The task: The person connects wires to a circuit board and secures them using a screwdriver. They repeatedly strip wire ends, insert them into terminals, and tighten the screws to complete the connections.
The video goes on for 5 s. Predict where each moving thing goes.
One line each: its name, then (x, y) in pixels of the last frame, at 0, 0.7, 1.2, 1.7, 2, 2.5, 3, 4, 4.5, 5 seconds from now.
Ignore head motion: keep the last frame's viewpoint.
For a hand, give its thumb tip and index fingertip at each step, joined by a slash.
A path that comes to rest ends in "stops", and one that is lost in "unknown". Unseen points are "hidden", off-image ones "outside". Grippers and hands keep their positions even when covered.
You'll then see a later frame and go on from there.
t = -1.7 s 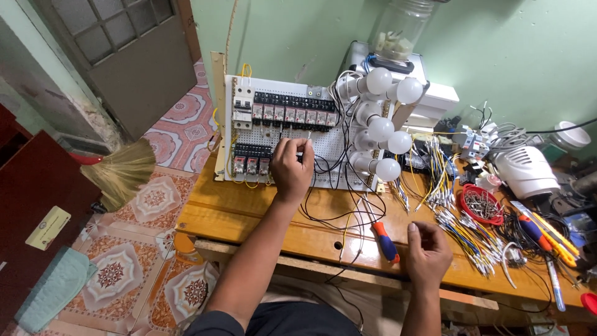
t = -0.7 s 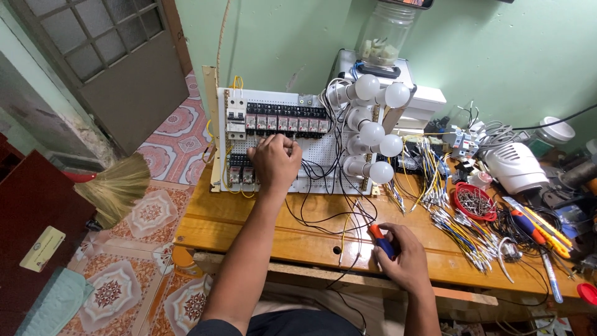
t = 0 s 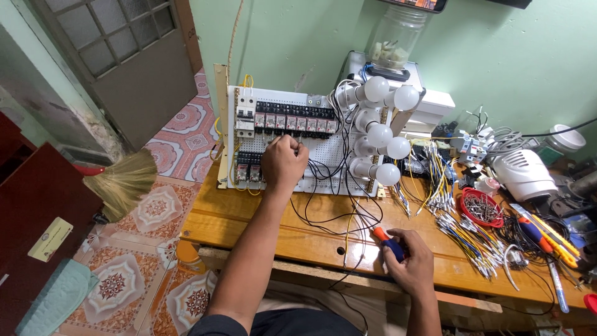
orange and blue screwdriver: (382, 236) (381, 235) (437, 229) (321, 138) (315, 135) (310, 130) (306, 129) (302, 130) stops
right hand: (387, 248)/(389, 234) (385, 249)/(388, 236) (448, 244)/(459, 242) (328, 146)/(326, 141) (321, 143)/(316, 139) (317, 142)/(314, 139) (310, 143)/(301, 131) (313, 139)/(311, 129) (313, 143)/(307, 131) (308, 143)/(304, 129)

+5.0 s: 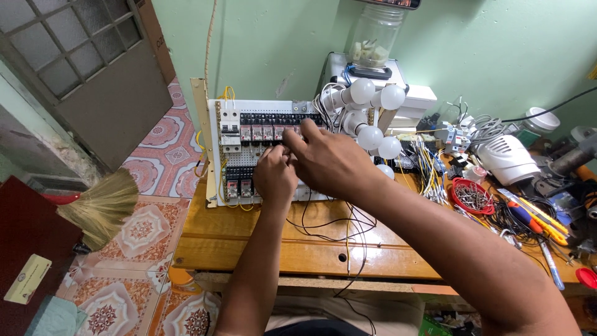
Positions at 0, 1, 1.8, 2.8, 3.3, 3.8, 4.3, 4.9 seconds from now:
orange and blue screwdriver: (291, 142) (297, 142) (419, 216) (405, 228) (389, 231) (382, 231) (389, 229) (389, 229)
long black wire: (345, 219) (346, 220) (346, 216) (347, 218) (347, 221) (346, 220) (322, 228) (328, 221)
right hand: (299, 157)/(294, 142) (294, 153)/(299, 151) (434, 220)/(427, 222) (412, 233)/(416, 233) (393, 241)/(398, 235) (390, 225)/(393, 229) (292, 185)/(299, 165) (303, 195)/(302, 178)

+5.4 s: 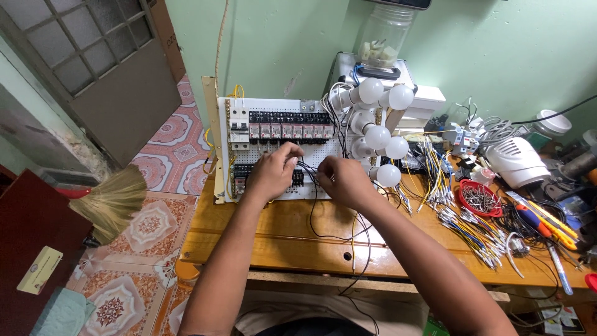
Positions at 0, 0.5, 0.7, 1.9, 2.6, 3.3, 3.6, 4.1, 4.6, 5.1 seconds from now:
long black wire: (319, 173) (321, 161) (318, 156) (312, 155) (314, 149) (313, 149) (315, 149) (318, 146) stops
left hand: (291, 159)/(302, 153) (292, 163)/(306, 157) (301, 161)/(304, 159) (299, 158)/(302, 156) (303, 161)/(302, 158) (293, 156)/(293, 151) (298, 158)/(295, 155) (297, 158)/(293, 154) (328, 172)/(312, 154) (324, 169)/(316, 158)
right hand: (319, 177)/(321, 174) (325, 165)/(329, 166) (322, 158)/(327, 162) (315, 165)/(311, 162) (318, 153)/(315, 149) (317, 153)/(313, 148) (320, 154)/(316, 149) (320, 151)/(321, 147) stops

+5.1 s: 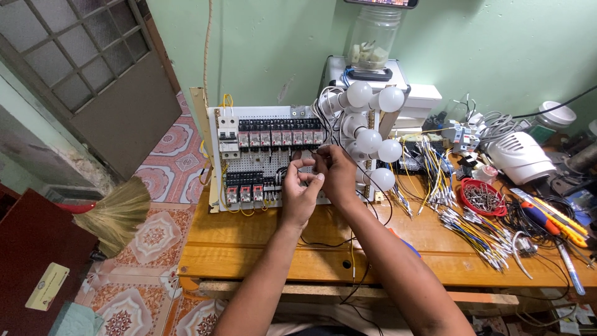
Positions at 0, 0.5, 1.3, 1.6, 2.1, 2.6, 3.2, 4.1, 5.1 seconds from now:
long black wire: (317, 154) (318, 163) (331, 147) (332, 144) (321, 157) (318, 160) (313, 159) (329, 144) (335, 96)
left hand: (319, 176)/(311, 165) (319, 178)/(312, 165) (315, 181)/(310, 170) (307, 182)/(299, 169) (301, 175)/(288, 161) (301, 176)/(289, 160) (305, 178)/(290, 160) (304, 180)/(289, 161) (310, 183)/(287, 161)
right hand: (317, 156)/(319, 153) (322, 171)/(320, 163) (321, 161)/(322, 157) (324, 158)/(324, 153) (317, 165)/(317, 159) (318, 170)/(320, 165) (315, 168)/(315, 162) (324, 151)/(322, 145) (349, 101)/(339, 94)

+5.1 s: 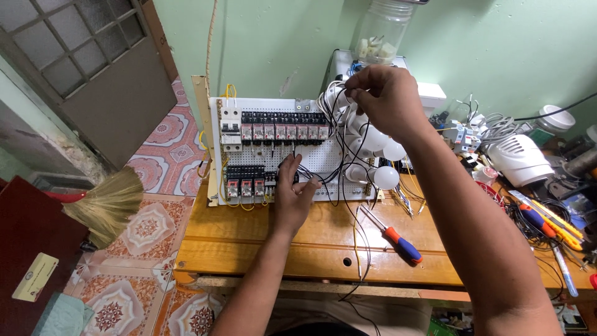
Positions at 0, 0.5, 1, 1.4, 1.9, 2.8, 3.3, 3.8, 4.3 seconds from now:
long black wire: (343, 91) (341, 90) (347, 90) (349, 90) (346, 92) (348, 95) (354, 96) (362, 90) (360, 77)
left hand: (314, 179)/(290, 155) (345, 180)/(341, 158) (278, 176)/(296, 179) (277, 215)/(289, 217) (357, 201)/(361, 204) (359, 156)/(367, 154) (321, 150)/(328, 146) (292, 213)/(297, 223) (335, 137)/(333, 116)
right hand: (358, 96)/(348, 88) (352, 93)/(345, 90) (361, 93)/(354, 93) (364, 93)/(355, 93) (358, 94)/(349, 94) (363, 102)/(353, 99) (369, 101)/(359, 98) (376, 93)/(368, 88) (367, 76)/(365, 73)

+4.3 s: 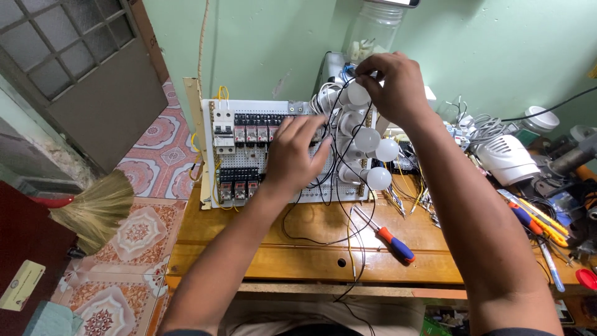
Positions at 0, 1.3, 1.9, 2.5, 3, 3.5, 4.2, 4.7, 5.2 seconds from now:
long black wire: (353, 79) (321, 86) (332, 101) (336, 132) stops
left hand: (329, 138)/(327, 117) (319, 109)/(317, 101) (332, 104)/(338, 88) (323, 156)/(326, 143) (305, 227)/(304, 219) (312, 234)/(315, 219) (315, 235)/(316, 217) (317, 237)/(315, 218) (328, 223)/(327, 201)
right hand: (359, 78)/(357, 75) (330, 77)/(319, 75) (397, 89)/(397, 82) (446, 158)/(443, 154) (360, 225)/(367, 210) (400, 229)/(402, 220) (416, 135)/(414, 128) (387, 184)/(387, 177) (358, 233)/(353, 221)

